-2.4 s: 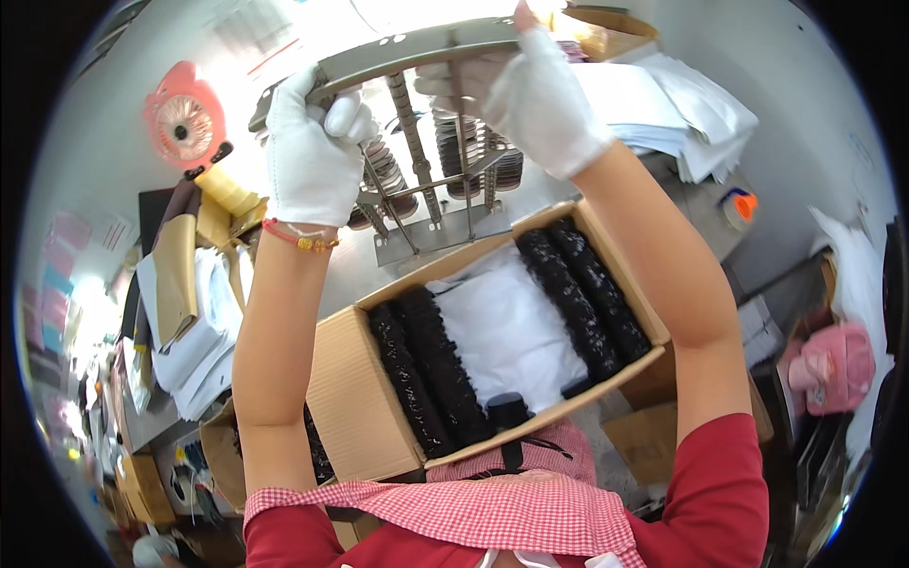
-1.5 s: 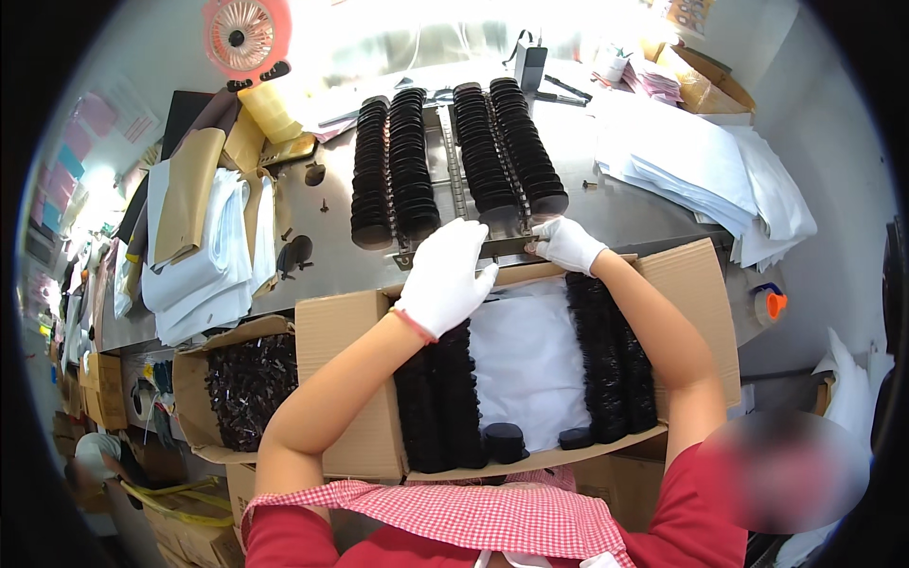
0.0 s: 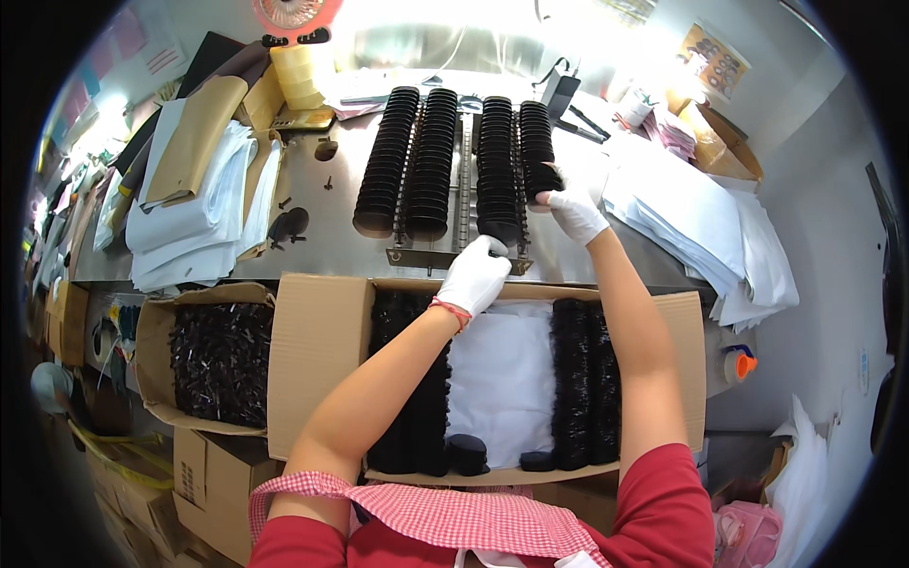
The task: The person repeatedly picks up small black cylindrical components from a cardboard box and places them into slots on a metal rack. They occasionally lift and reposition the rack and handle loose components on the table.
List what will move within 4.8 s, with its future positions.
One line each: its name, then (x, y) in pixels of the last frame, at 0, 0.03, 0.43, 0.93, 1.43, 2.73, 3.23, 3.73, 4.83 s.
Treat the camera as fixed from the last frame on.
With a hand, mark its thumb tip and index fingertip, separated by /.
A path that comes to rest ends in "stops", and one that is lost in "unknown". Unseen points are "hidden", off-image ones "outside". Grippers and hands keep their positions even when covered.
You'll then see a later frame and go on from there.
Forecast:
metal lens rack: (463, 185) (462, 185) (454, 184) (452, 186) (456, 185) (450, 194) (454, 201) stops
stack of dark lenses: (537, 149) (536, 153) (522, 151) (491, 281) (495, 256) (493, 247) (481, 246) (496, 244) (553, 371)
left hand: (502, 262)/(502, 254) (501, 263)/(501, 255) (491, 269)/(498, 257) (498, 241)/(495, 238) (507, 268)/(500, 261) (513, 270)/(504, 262) (509, 245)/(504, 232) (520, 270)/(513, 243) (535, 345)/(557, 336)
right hand: (537, 198)/(537, 167) (532, 201)/(528, 167) (524, 196)/(514, 169) (522, 230)/(515, 222) (517, 162)/(515, 138) (505, 132)/(500, 112) (534, 130)/(526, 110) (536, 116)/(552, 106) (547, 374)/(546, 339)

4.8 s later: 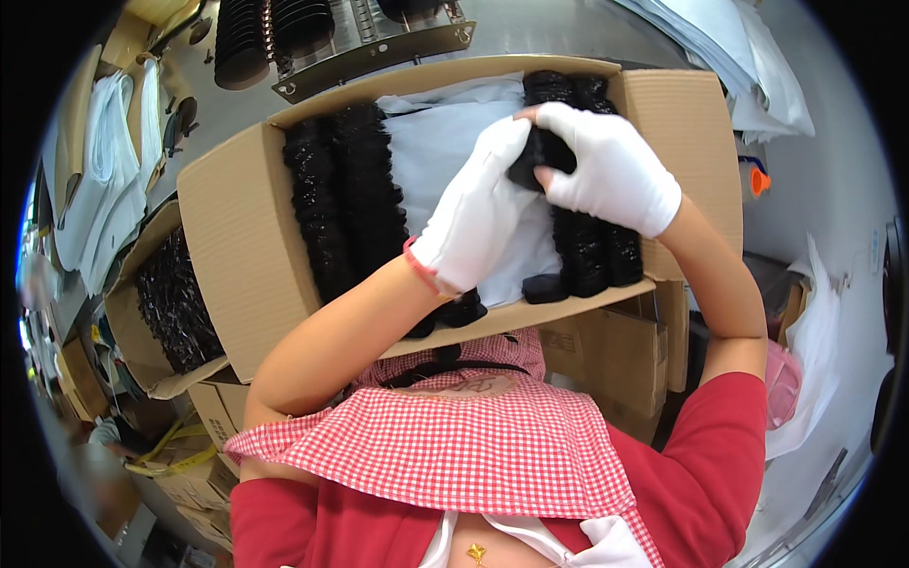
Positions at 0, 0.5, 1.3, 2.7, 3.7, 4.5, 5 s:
metal lens rack: (362, 31) (362, 31) outside outside outside outside outside
stack of dark lenses: (540, 156) (529, 269) hidden (549, 279) stops
stack of dark lenses: (303, 21) (303, 21) outside outside outside outside outside
stack of dark lenses: (241, 40) (241, 40) outside outside outside outside outside
left hand: (507, 131)/(538, 117) (381, 148)/(388, 115) (340, 70)/(314, 68) (304, 42)/(310, 46) (314, 44)/(319, 47) (328, 56)/(329, 25) (321, 38)/(325, 48)
right hand: (534, 172)/(522, 124) (523, 274)/(521, 264) outside outside outside outside outside

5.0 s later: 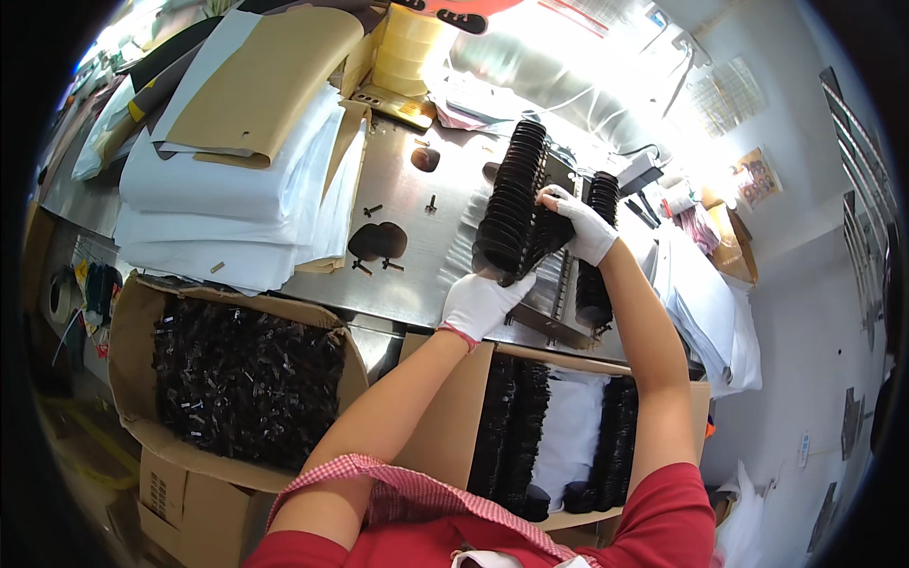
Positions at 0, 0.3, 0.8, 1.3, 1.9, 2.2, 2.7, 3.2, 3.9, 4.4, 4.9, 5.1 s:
metal lens rack: (564, 256) (561, 242) (549, 238) (534, 232) (534, 232) (539, 231) (566, 258) (563, 255) (575, 260) (577, 259) (573, 249) (577, 247)
stack of dark lenses: (548, 234) (546, 256) (575, 287) (581, 490) (583, 481) stops
stack of dark lenses: (510, 199) (509, 197) (512, 195) (506, 193) (506, 193) (512, 193) (531, 216) (491, 237) (515, 226) (540, 252) (557, 307) (556, 327)
stack of dark lenses: (596, 256) (600, 230) (603, 218) (584, 241) (584, 241) (591, 245) (607, 251) (606, 251) (615, 253) stops
left hand: (530, 285)/(512, 282) (534, 283)/(507, 273) (533, 283)/(499, 272) (463, 230)/(453, 217) (431, 188)/(430, 185) (470, 176)/(486, 181) (553, 210)/(505, 174) (534, 142)/(496, 106) (546, 139)/(549, 145) (554, 240)/(555, 236) (546, 344)/(556, 318) (547, 332)/(561, 320)
right hand: (543, 198)/(537, 200) (534, 227)/(533, 226) (556, 286)/(559, 259) (564, 492)/(570, 482) (540, 406)/(557, 384) (474, 275)/(513, 255) (528, 328)/(553, 293) (526, 332)/(548, 293) (526, 329)/(568, 281) (529, 320)/(576, 268) (529, 316)/(568, 264) (544, 318)/(574, 264)

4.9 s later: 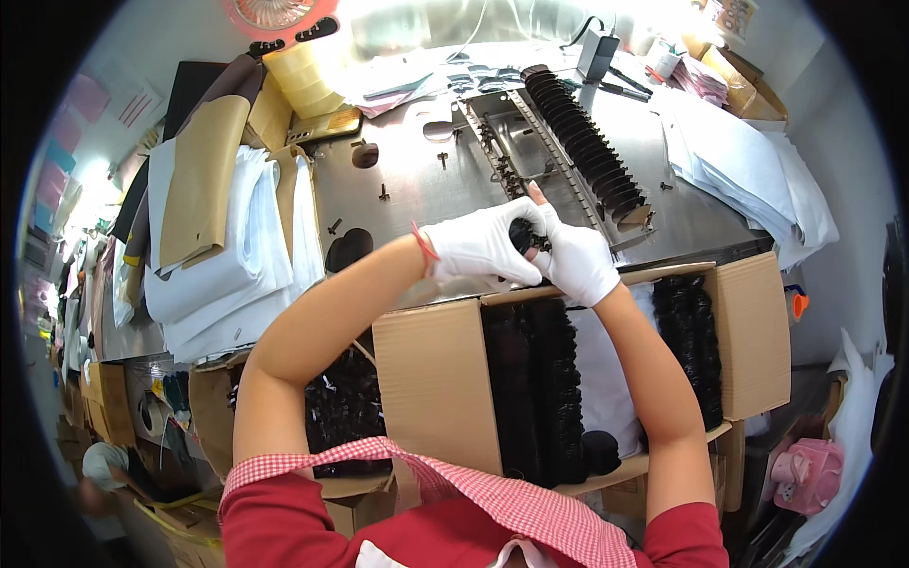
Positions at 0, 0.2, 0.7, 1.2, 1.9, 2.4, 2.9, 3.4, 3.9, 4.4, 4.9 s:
metal lens rack: (540, 163) (542, 159) (554, 183) stops
stack of dark lenses: (523, 236) (538, 256) (325, 389) (331, 451) (501, 420) (410, 465) (355, 463) (310, 462) (329, 472) (416, 470) (543, 448)
single tinted lens: (438, 131) (438, 131) (426, 130) (415, 130) (625, 362) (429, 433) hidden hidden hidden hidden hidden
left hand: (530, 280)/(538, 245) (535, 264)/(544, 246) (339, 387)/(335, 380) (337, 459)/(334, 438) (515, 412)/(540, 378) (448, 481)/(424, 422) (368, 458)/(295, 403) (332, 463)/(247, 429) (344, 464)/(264, 442) (295, 446)/(245, 417) (550, 457)/(566, 437)
right hand: (520, 253)/(535, 182) (533, 249)/(545, 178) (433, 139)/(436, 124) (405, 137)/(407, 111) (636, 371)/(620, 348) (408, 419)/(423, 432) (341, 457)/(352, 437) (311, 408)/(323, 401) (306, 455)/(316, 449) (326, 451)/(332, 447) (597, 322)/(583, 302)

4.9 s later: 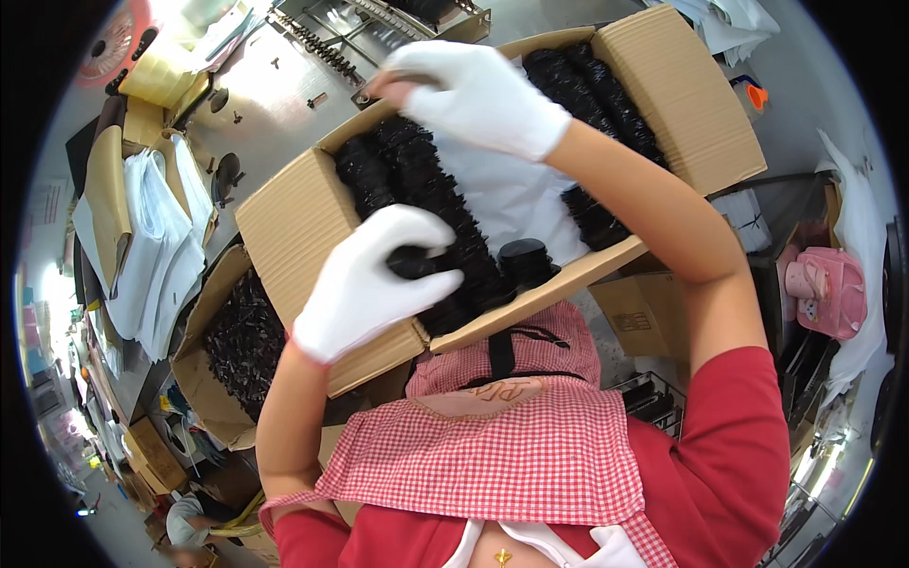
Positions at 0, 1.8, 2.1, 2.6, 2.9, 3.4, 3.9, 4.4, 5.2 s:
metal lens rack: (376, 28) (374, 23) (364, 18) (350, 23) (352, 24) (360, 32) (368, 33) (343, 8) (356, 23)
stack of dark lenses: (413, 263) (517, 250) stops
stack of dark lenses: hidden outside outside outside outside (401, 10) (410, 24) (394, 6) (414, 4)
left hand: (437, 276)/(441, 243) (550, 147)/(546, 142) outside/(389, 8) outside/(350, 0) outside outside outside outside (433, 10)/(439, 7)
right hand: (385, 93)/(371, 85) (410, 85)/(394, 74) (356, 100)/(348, 95) (333, 96)/(329, 102) (338, 99)/(335, 97) (346, 109)/(360, 107) (349, 118)/(365, 116) (414, 31)/outside (444, 42)/outside

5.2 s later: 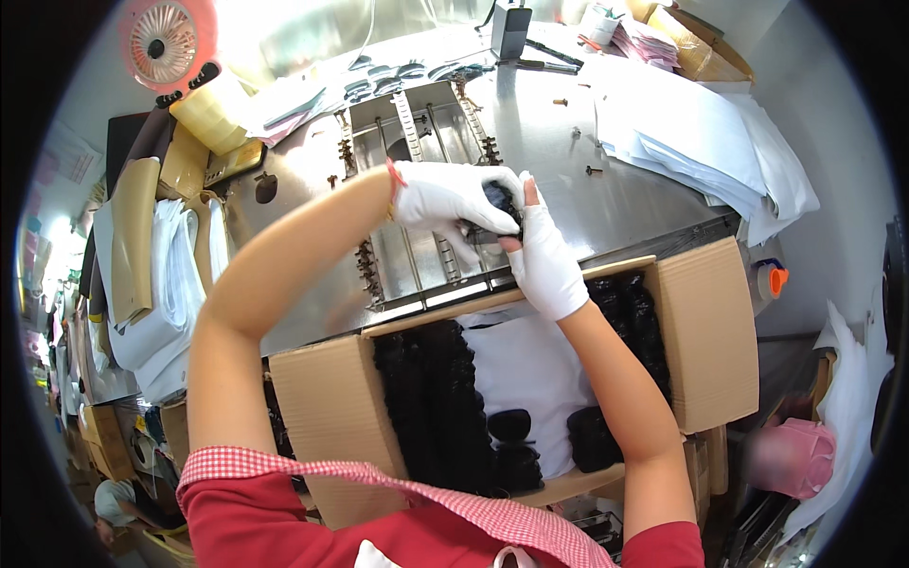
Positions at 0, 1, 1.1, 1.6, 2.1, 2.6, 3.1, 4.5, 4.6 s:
metal lens rack: (426, 192) (431, 209) (431, 209) (431, 209) (425, 204) (396, 153) (242, 338) (275, 447) (277, 438)
stack of dark lenses: (494, 210) (508, 422) (508, 422) (529, 451) (509, 451) (507, 455) hidden hidden hidden
left hand: (511, 220)/(516, 205) (249, 436)/(235, 404) (249, 433)/(239, 411) (541, 443)/(539, 413) (544, 411)/(529, 396) (452, 329)/(405, 297) (239, 410)/(153, 366) (252, 487)/(214, 438) (247, 488)/(209, 435)
right hand: (508, 238)/(533, 175) (511, 417)/(512, 394) (512, 417)/(514, 396) (543, 461)/(538, 438) (495, 294)/(480, 281) (430, 239)/(434, 197) (401, 429)/(450, 373) (242, 345)/(264, 330) (239, 347)/(261, 324)

